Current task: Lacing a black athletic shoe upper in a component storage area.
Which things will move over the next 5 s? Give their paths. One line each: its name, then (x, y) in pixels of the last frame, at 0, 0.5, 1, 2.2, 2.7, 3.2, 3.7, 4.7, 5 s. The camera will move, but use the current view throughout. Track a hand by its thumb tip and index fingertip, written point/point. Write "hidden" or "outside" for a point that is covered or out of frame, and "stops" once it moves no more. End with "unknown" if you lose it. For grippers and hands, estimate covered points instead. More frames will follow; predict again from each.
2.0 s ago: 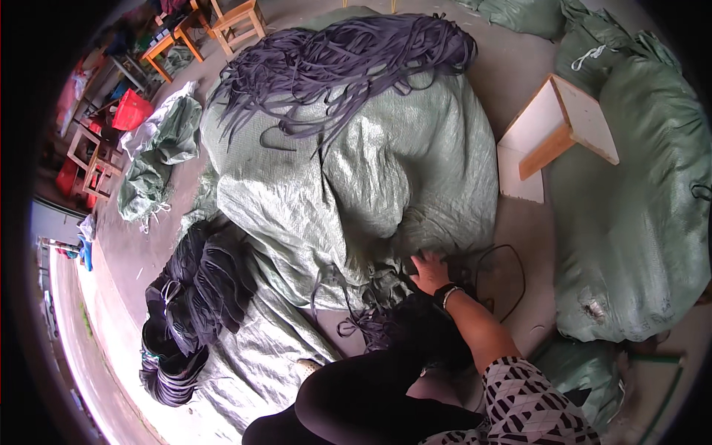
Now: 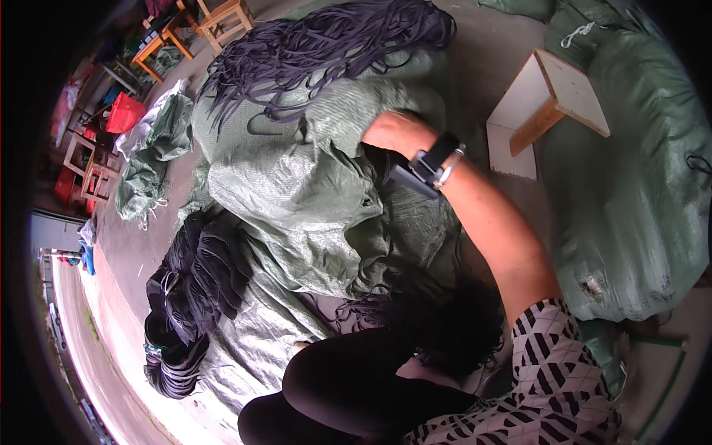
large green woven sack: (328, 178) (346, 175) (344, 171) (377, 119) stops
bundle of stacked black shoe uppers: hidden hidden hidden (532, 329) outside (148, 300) (285, 243) stops
white tie string: hidden hidden hidden (545, 444) hidden hidden hidden (321, 274) (325, 270)
right hand: (367, 145)/(366, 144) (388, 134)/(390, 129) (398, 158)/(397, 156) unknown

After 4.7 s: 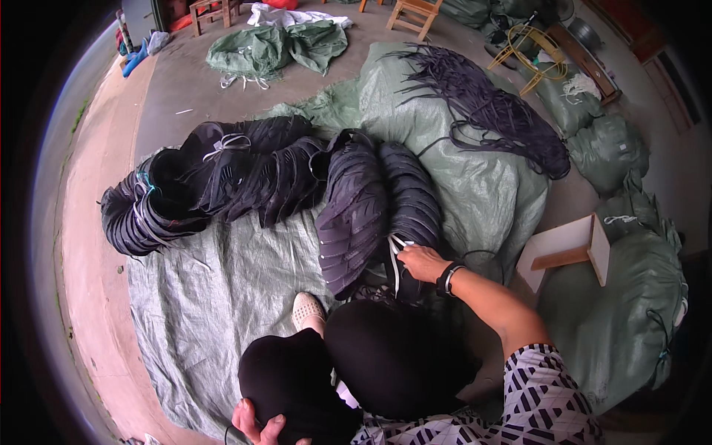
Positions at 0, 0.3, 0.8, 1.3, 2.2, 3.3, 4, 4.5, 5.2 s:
white tie string: (395, 250) (389, 252) (390, 258) (388, 259) hidden (399, 248) (373, 246) (380, 266) (393, 283)
left hand: (309, 438)/(276, 412) (303, 438)/(273, 418) (298, 436)/(271, 415) (309, 439)/(275, 415) (297, 442)/(268, 425) (309, 438)/(277, 412) (308, 437)/(274, 411) (296, 444)/(258, 416) (291, 442)/(257, 416)
right hand: (408, 268)/(405, 261) (394, 264)/(396, 243) (386, 256)/(389, 257) (401, 276)/(399, 271) (378, 240)/(375, 246) (430, 287)/(437, 302) (375, 258)/(376, 240) (381, 293)/(380, 286) (396, 326)/(393, 323)

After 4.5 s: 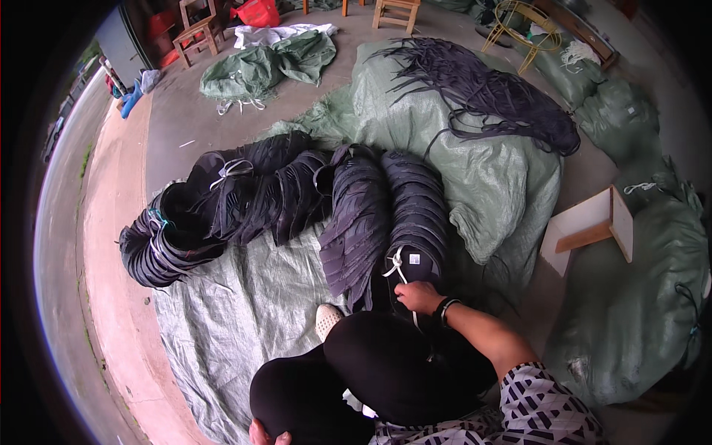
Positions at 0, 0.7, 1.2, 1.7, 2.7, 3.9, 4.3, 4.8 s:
white tie string: (398, 269) (412, 285) (415, 284) (416, 272) stops
black athletic shoe upper: hidden hidden hidden hidden hidden outside (349, 435) (342, 418)
left hand: outside/(281, 428) outside/(279, 428) outside/(282, 428) outside/(279, 428) outside/(277, 429) outside/(275, 419) (245, 408)/(262, 379) (302, 419)/(303, 400)
right hand: (400, 297)/(399, 290) (418, 329)/(415, 326) (423, 316)/(430, 309) (403, 316)/(404, 310) (357, 279)/(366, 279) (406, 386)/(359, 395) (350, 383)/(331, 345) (352, 378)/(349, 345)

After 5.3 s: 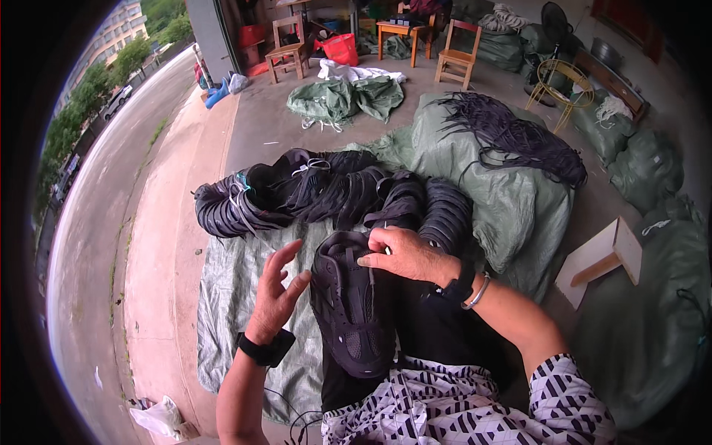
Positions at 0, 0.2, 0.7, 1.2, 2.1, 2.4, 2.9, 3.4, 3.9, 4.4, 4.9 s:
black athletic shoe upper: (352, 303) (357, 309) (365, 311) (362, 302) (355, 301) (365, 298) stops
small bunch of dark shoelaces: hidden hidden hidden hidden hidden (482, 328) (540, 276) (545, 236) (495, 223) (492, 217) (487, 222)
left hand: (311, 277)/(297, 245) (362, 287)/(347, 243) (369, 300)/(357, 257) (376, 290)/(356, 252) (372, 282)/(348, 239) (368, 293)/(368, 268) (372, 298)/(365, 269) (474, 337)/(488, 241) (504, 314)/(507, 277) (514, 275)/(509, 273) (545, 262)/(541, 261)
right hand: (362, 262)/(380, 250) (374, 269)/(388, 261) (397, 276)/(395, 265) (517, 311)/(516, 312) (480, 348)/(484, 344) (491, 329)/(495, 332) (586, 256)/(581, 267) (619, 228)/(596, 247) (601, 211)/(575, 237) (557, 198)/(542, 208) (512, 300)/(497, 285)

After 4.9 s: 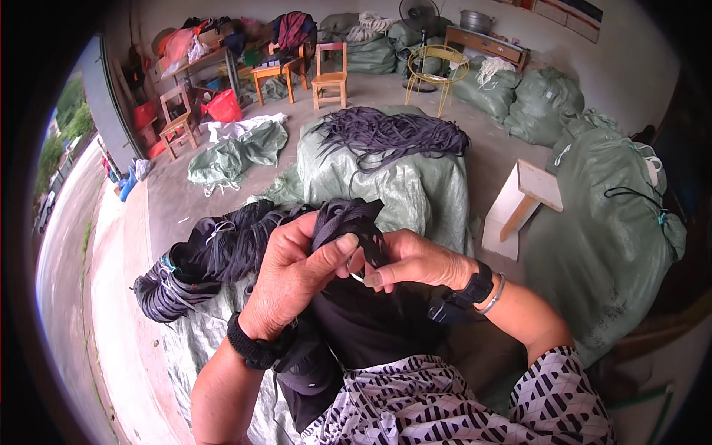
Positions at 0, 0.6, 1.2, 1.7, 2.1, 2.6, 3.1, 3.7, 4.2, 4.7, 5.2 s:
black athletic shoe upper: (303, 358) (303, 358) (303, 358) (303, 358) (303, 358) (303, 358) (303, 358) (303, 358) (303, 358) (303, 358) (261, 308)
small bunch of dark shoelaces: (347, 222) (436, 171) (374, 60) (324, 361) (328, 391) (338, 386) stops
single flat dark shoelace: hidden hidden hidden hidden (324, 335) (361, 301) (393, 314) (284, 341) (272, 356) (387, 289) (286, 278)
left hand: (354, 235)/(357, 235) (319, 245)/(312, 247) (139, 204)/(150, 187) (195, 440)/(190, 432) outside (296, 444)/(292, 429) outside/(282, 441) (143, 438)/(139, 417) (71, 292)/(77, 280) (252, 272)/(252, 257) (260, 286)/(263, 274)
right hand: (374, 281)/(363, 273) (552, 93)/(545, 126) (595, 49)/(585, 66) (459, 244)/(454, 247) (343, 329)/(342, 318) (414, 129)/(416, 145) (456, 95)/(453, 98) (507, 107)/(499, 101) (577, 115)/(572, 110) (647, 117)/(649, 115) (301, 298)/(304, 300)

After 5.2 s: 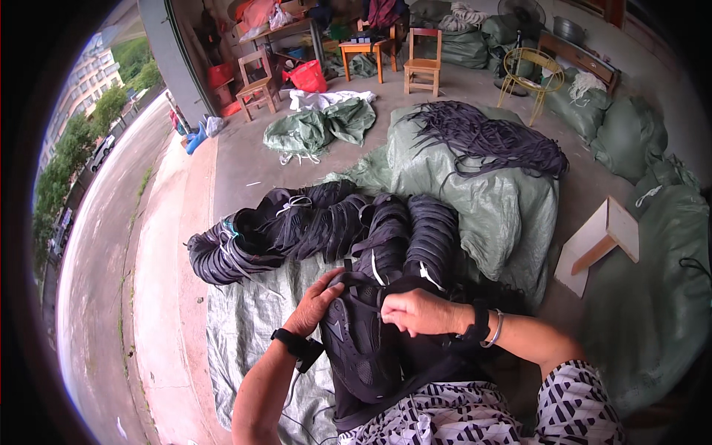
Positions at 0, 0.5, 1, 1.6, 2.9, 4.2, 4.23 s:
black athletic shoe upper: (360, 336) (367, 334) (363, 339) (365, 332) (369, 332) (374, 328) (375, 328)
single flat dark shoelace: (373, 284) (392, 296) (392, 315) (388, 311) (385, 325) (384, 335) (383, 335)
left hand: (342, 286)/(345, 270) (354, 287)/(356, 269) (359, 288)/(359, 271) (353, 280)/(355, 265) (369, 340)/(339, 295) unknown
right hand: (387, 309)/(388, 311) (383, 276)/(383, 274) (388, 295)/(390, 293) (404, 302)/(404, 301) (378, 304)/(380, 302) (382, 337)/(386, 332) (381, 337)/(384, 332)

